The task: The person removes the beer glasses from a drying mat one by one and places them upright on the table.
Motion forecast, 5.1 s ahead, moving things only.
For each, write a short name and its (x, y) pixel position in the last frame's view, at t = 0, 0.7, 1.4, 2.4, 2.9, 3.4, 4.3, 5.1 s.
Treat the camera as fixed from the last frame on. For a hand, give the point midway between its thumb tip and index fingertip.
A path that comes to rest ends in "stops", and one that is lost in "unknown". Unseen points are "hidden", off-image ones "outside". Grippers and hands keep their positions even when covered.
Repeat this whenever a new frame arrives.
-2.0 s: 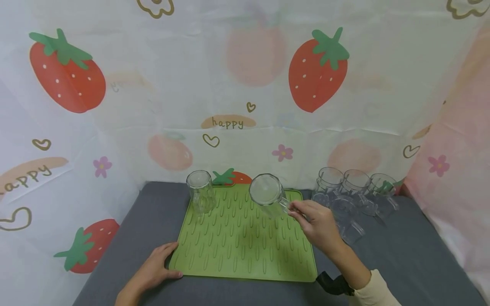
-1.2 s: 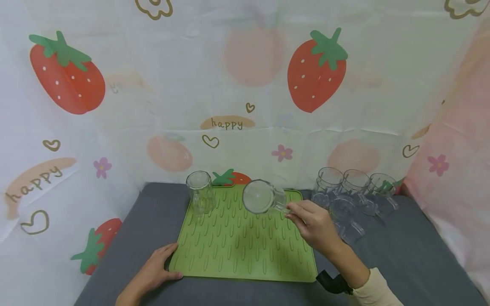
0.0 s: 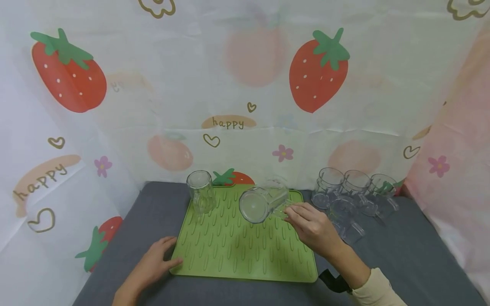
left hand: (184, 242) (201, 217) (220, 200) (242, 186) (248, 187) (251, 189) stops
right hand: (279, 211) (279, 211) (277, 213) (275, 213) (274, 214) (274, 214) (273, 214) (270, 217)

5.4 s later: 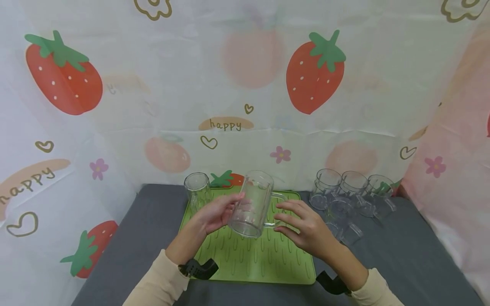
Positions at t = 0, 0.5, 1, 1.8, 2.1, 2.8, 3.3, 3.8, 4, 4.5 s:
clear beer glass with handle: (252, 205) (251, 206) (251, 208) (250, 210) (250, 211) (251, 213) (251, 215) stops
left hand: (244, 194) (245, 198) (243, 196) (242, 200) (242, 201) (243, 206) stops
right hand: (269, 219) (271, 216) (273, 210) (278, 202) (280, 200) (277, 202) stops

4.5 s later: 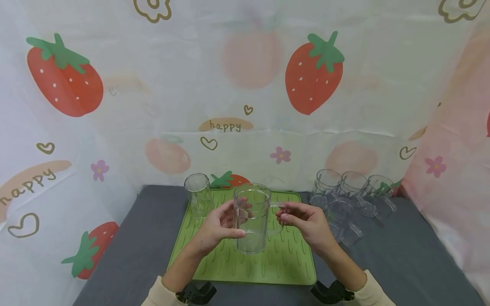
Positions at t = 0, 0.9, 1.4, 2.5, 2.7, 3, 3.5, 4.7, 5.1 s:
clear beer glass with handle: (252, 218) (254, 219) (263, 213) (291, 196) (298, 192) (309, 189) (328, 184) (371, 185) (382, 190)
left hand: (245, 210) (243, 212) (240, 214) (217, 219) (214, 221) (207, 224) (199, 229) (186, 240) (185, 245)
right hand: (275, 206) (277, 205) (287, 202) (313, 193) (319, 192) (330, 190) (346, 189) (387, 195) (396, 199)

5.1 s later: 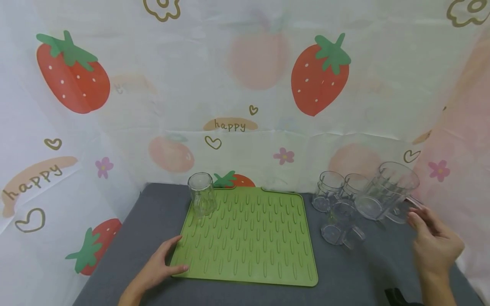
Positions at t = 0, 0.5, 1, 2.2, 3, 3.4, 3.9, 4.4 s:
clear beer glass with handle: (386, 192) (397, 201) (393, 214) (370, 224) stops
left hand: (187, 243) (185, 249) stops
right hand: (400, 202) (407, 213) (402, 224) (375, 234) (369, 235) (370, 237) (373, 237) (385, 229)

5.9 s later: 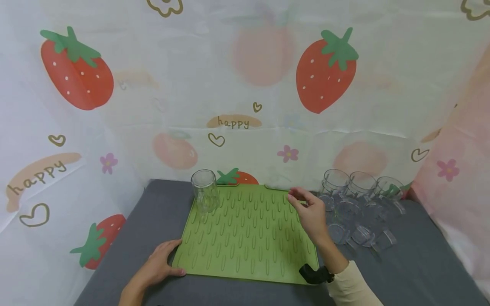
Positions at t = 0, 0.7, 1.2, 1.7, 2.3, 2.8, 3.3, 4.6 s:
right hand: (283, 189) (250, 188) (228, 192) (215, 197) (203, 201) (197, 202) (198, 202) (215, 195)

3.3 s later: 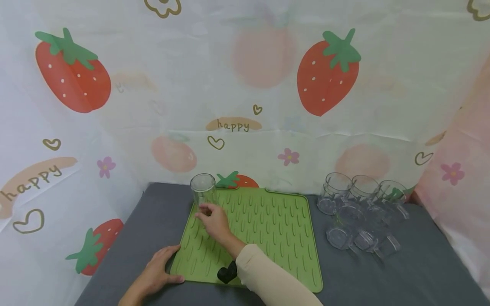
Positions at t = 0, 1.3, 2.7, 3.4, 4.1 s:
clear beer glass with handle: (204, 193) (209, 194) (217, 198) (222, 202) (241, 204)
right hand: (197, 206) (214, 199) (230, 198) (236, 202) (255, 204)

